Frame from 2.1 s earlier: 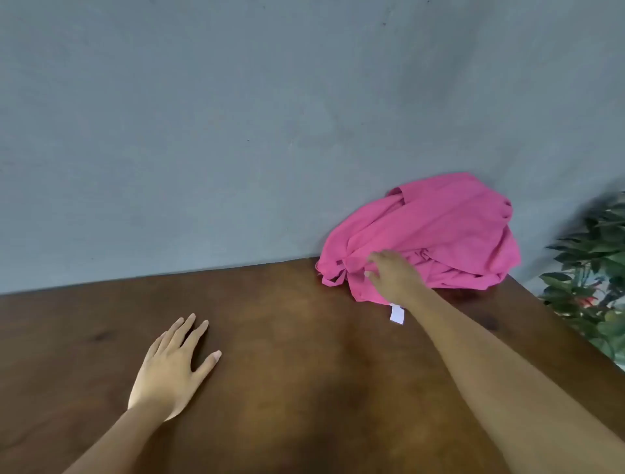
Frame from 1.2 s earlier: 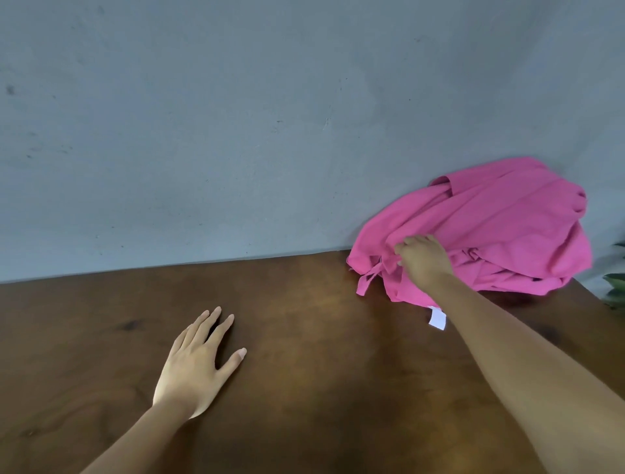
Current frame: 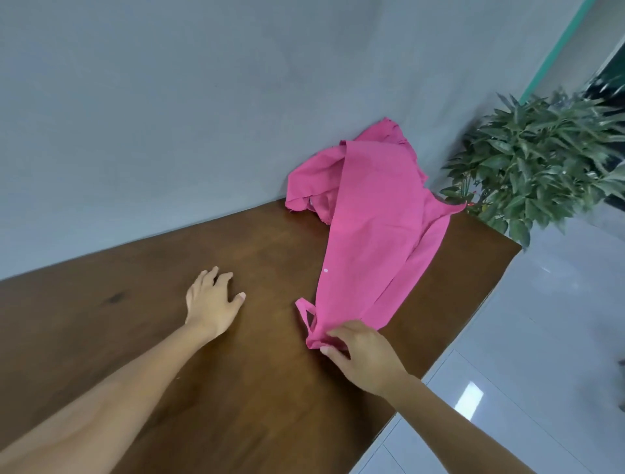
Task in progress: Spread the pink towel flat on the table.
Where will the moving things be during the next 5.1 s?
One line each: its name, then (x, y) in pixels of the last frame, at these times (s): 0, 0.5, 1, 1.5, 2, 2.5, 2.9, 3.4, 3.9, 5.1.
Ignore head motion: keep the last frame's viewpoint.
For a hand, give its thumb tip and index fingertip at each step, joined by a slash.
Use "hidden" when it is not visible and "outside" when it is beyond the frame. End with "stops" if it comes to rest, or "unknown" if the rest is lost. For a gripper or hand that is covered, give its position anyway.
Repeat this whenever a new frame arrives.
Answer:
pink towel: (373, 225) (387, 227) (400, 233) (372, 271) (333, 316) (309, 340) (304, 365) (320, 406) outside hidden
left hand: (242, 291)/(230, 272) (337, 284)/(323, 272) (350, 324)/(335, 294) (247, 414)/(247, 364) (103, 464)/(116, 384) (180, 351)/(162, 343) (196, 360)/(181, 386) (190, 428)/(171, 451) outside unknown
right hand: (320, 345)/(323, 338) (374, 292)/(372, 287) (350, 274)/(342, 268) (284, 289)/(272, 279) (264, 298)/(264, 287) (260, 286)/(267, 284) (293, 317)/(301, 315) (325, 362)/(334, 354) (358, 434)/(362, 426) outside

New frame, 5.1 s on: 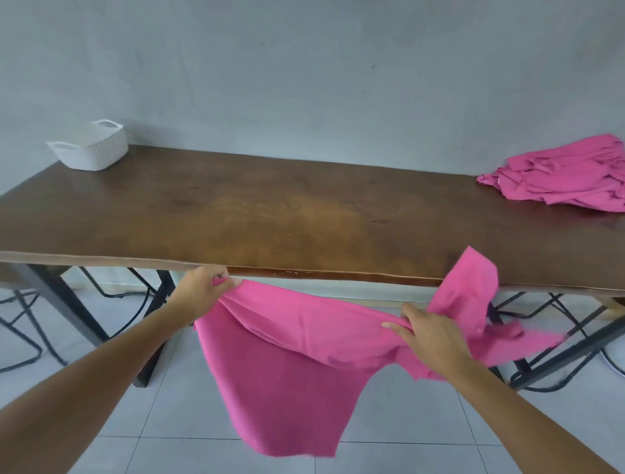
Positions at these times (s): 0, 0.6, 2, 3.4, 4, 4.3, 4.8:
pink towel: (327, 357) (232, 364) (266, 330) (291, 264) (285, 254) (289, 237) (297, 217)
left hand: (239, 281)/(215, 290) (164, 253)/(135, 265) (174, 223)/(154, 239) (210, 208)/(197, 214) (226, 182)/(215, 187) (232, 172)/(224, 176) (243, 156)/(234, 161)
right hand: (385, 322)/(411, 327) (337, 336)/(364, 346) (395, 288)/(405, 311) (386, 226)/(390, 231) (381, 202)/(385, 207) (379, 190)/(382, 195) (374, 172)/(378, 177)

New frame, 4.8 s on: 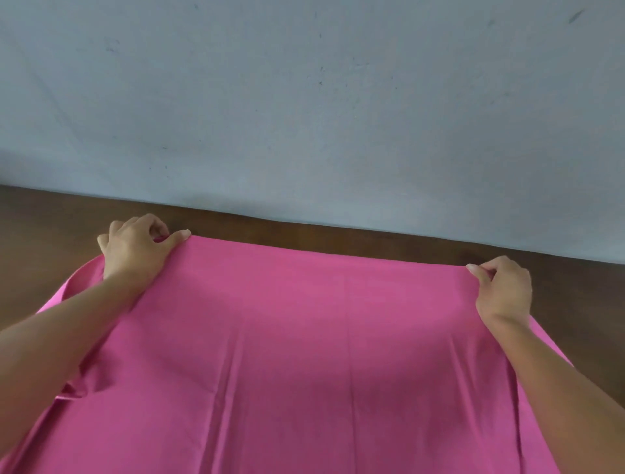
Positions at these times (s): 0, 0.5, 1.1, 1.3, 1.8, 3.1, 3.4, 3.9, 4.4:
pink towel: (303, 376) (308, 341) (305, 357) (303, 390) outside outside outside outside outside
left hand: (187, 229)/(166, 242) (203, 204)/(182, 215) (199, 220)/(177, 206) (185, 259)/(171, 237) outside/(73, 427) outside outside outside outside
right hand: (472, 265)/(478, 276) (459, 238)/(466, 246) (438, 257)/(455, 245) (396, 284)/(410, 267) (271, 453)/(296, 392) outside outside/(184, 473) outside outside

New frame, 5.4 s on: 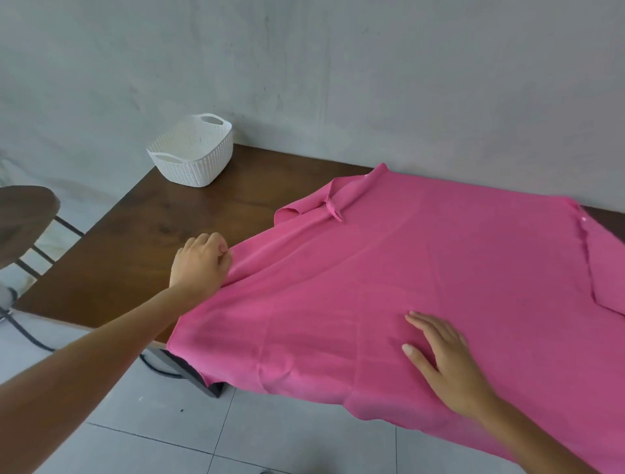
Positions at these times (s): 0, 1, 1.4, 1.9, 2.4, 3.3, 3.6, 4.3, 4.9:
pink towel: (444, 303) (430, 279) (409, 275) (404, 278) (400, 277) (405, 275) (421, 294) stops
left hand: (226, 254)/(220, 256) (291, 203)/(282, 180) (269, 182)/(260, 163) (278, 180)/(279, 179) (277, 167)/(274, 154) (281, 196)/(277, 182) (314, 231)/(313, 219) (504, 321)/(489, 311) outside/(619, 360)
right hand: (407, 345)/(406, 317) (386, 253)/(390, 237) (386, 253)/(390, 241) (385, 253)/(389, 241) (385, 253)/(391, 241) (389, 262)/(397, 249) (416, 289)/(419, 276) (597, 401)/(586, 392) outside

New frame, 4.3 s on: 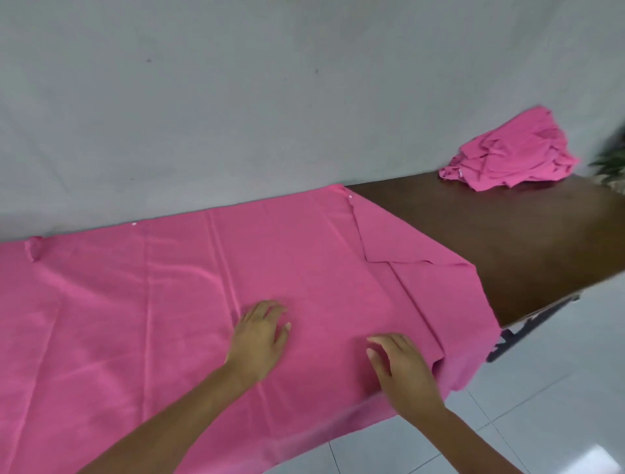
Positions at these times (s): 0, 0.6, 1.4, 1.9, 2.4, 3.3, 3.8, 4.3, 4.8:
pink towel: (225, 332) (225, 332) (289, 279) (305, 294) (327, 301) (341, 303) (343, 302) (348, 278) (353, 257)
left hand: (287, 323)/(284, 315) (396, 324)/(387, 301) (402, 328)/(386, 305) (403, 329)/(385, 302) (405, 329)/(387, 300) (405, 328)/(391, 298) (404, 314)/(389, 300) (403, 258)/(383, 246) (400, 255)/(385, 244)
right hand: (372, 349)/(369, 343) (458, 331)/(470, 326) (483, 309)/(500, 303) (523, 272)/(516, 273) (526, 288)/(533, 276) (532, 281)/(547, 268) (525, 277)/(528, 268) (444, 257)/(434, 245) (440, 214)/(436, 205)

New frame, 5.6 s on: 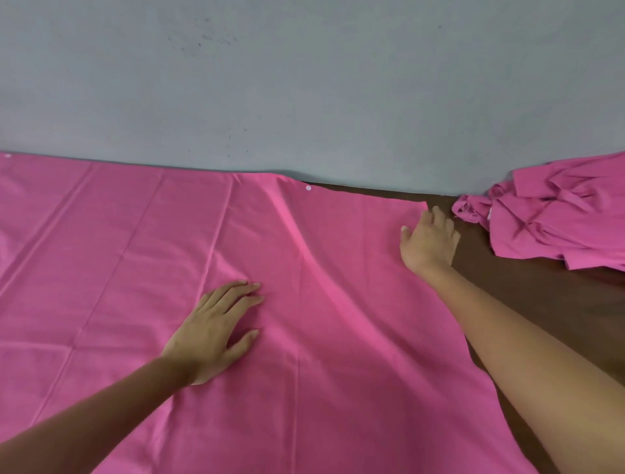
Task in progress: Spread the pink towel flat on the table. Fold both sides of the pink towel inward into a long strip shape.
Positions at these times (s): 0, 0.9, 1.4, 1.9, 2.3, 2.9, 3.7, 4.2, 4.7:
pink towel: (176, 327) (171, 316) (171, 316) (171, 316) (171, 316) (324, 325) (293, 335) (245, 326) (192, 333)
left hand: (257, 330)/(262, 300) (257, 330)/(263, 296) (260, 331)/(269, 312) (347, 370)/(350, 350) (437, 341)/(441, 328) (460, 319)/(473, 319) (461, 313)/(459, 312) (393, 308)/(380, 304) (323, 304)/(302, 300)
right hand: (406, 229)/(428, 216) (400, 245)/(420, 230) (411, 346)/(430, 326) (453, 459)/(472, 431) outside outside outside outside outside

